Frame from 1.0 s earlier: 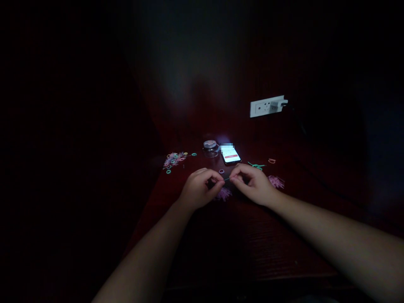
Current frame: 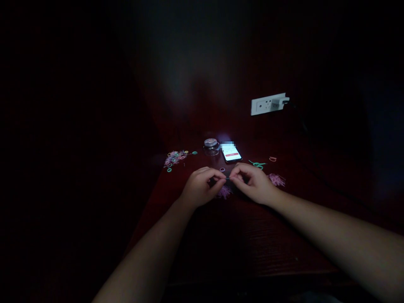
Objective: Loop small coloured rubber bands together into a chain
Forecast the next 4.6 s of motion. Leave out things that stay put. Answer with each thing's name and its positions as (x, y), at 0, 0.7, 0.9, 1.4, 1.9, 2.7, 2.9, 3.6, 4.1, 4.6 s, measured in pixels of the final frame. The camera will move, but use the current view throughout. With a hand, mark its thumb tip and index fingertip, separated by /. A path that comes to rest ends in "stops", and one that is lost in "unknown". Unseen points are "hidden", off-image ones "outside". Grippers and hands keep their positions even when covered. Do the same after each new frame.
small blue rubber band: (228, 178) (239, 165) (247, 173) (250, 181) hidden hidden hidden hidden hidden hidden
left hand: (224, 181)/(225, 179) (207, 174)/(208, 171) (199, 173)/(198, 169) (197, 175)/(191, 170) (192, 175)/(184, 171) (194, 169)/(188, 165) (193, 169)/(189, 165) (225, 177)/(228, 176) stops
right hand: (231, 178)/(232, 181) (240, 166)/(241, 168) (249, 172)/(250, 173) (253, 185)/(253, 186) (251, 170)/(248, 173) (235, 183)/(240, 178) (236, 177)/(240, 174) (232, 178)/(234, 181) stops

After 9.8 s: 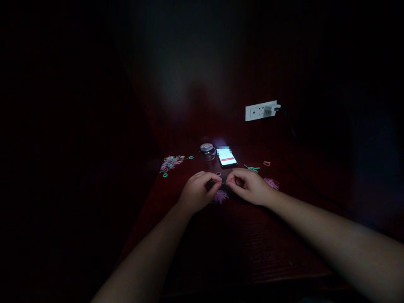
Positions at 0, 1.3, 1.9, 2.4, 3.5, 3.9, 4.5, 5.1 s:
left hand: (219, 184)/(222, 181) (220, 184)/(221, 184) (220, 184)/(220, 185) (220, 184)/(220, 186) (219, 185)/(219, 186) (220, 184)/(219, 186) (222, 189)/(221, 189) (218, 185)/(218, 185)

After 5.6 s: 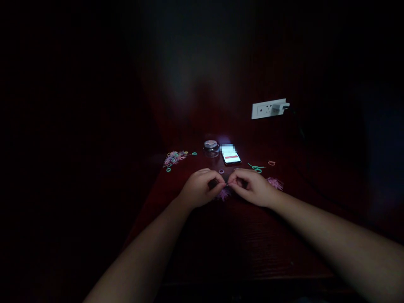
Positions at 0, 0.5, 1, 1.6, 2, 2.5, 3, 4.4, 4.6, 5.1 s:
small purple rubber band: (227, 184) (226, 183) (226, 186) (220, 189) (217, 189) hidden hidden hidden hidden hidden
left hand: (223, 185)/(223, 186) (219, 184)/(219, 184) (223, 187)/(223, 188) (219, 189)/(220, 191) (217, 189)/(218, 190) (216, 186)/(219, 184) (191, 174)/(182, 169) (188, 173)/(189, 172) (188, 173)/(190, 172) (182, 175)/(181, 168)

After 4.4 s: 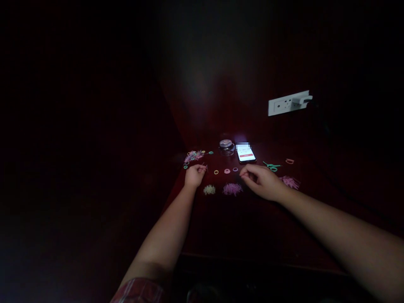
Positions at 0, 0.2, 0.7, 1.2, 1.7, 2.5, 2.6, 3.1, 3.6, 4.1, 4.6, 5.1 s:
small yellow rubber band: hidden hidden hidden hidden hidden hidden hidden hidden hidden (201, 167) (201, 169) (238, 168)
left hand: (205, 170)/(206, 169) (205, 170)/(206, 170) (200, 171)/(199, 166) (204, 166)/(204, 165) (197, 160)/(198, 162) (193, 169)/(196, 166) (194, 172)/(196, 169) (198, 173)/(200, 170) (198, 166)/(200, 167) (200, 167)/(200, 166) (200, 167)/(201, 168) (238, 169)/(237, 168)
right hand: (243, 177)/(243, 179) (243, 178)/(243, 179) (244, 179)/(244, 180) (243, 179)/(243, 180) (243, 179)/(243, 181) (243, 179)/(244, 181) (243, 178)/(244, 182) (243, 179)/(243, 182) (243, 179)/(244, 182) (243, 179)/(244, 182) (243, 179)/(244, 182) (240, 178)/(239, 169)

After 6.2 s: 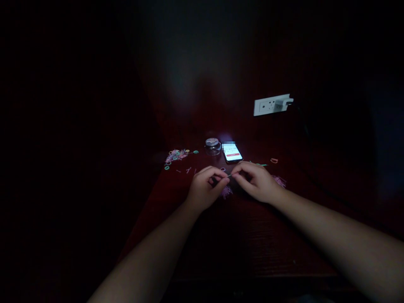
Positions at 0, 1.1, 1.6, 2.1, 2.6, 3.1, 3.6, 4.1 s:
small yellow rubber band: (230, 176) (229, 176) (230, 178) (227, 180) (221, 174) (210, 180) (190, 191) (193, 192)
left hand: (228, 179)/(227, 178) (226, 180)/(226, 181) (226, 180)/(226, 181) (225, 179)/(224, 181) (220, 177)/(222, 177) (210, 181)/(211, 182) (191, 190)/(188, 192) (193, 191)/(188, 194)
right hand: (235, 175)/(233, 177) (234, 175)/(233, 178) (232, 179)/(232, 181) (232, 186)/(231, 176) (234, 180)/(233, 182) (234, 181)/(233, 184) (235, 179)/(233, 180) (235, 178)/(234, 179)

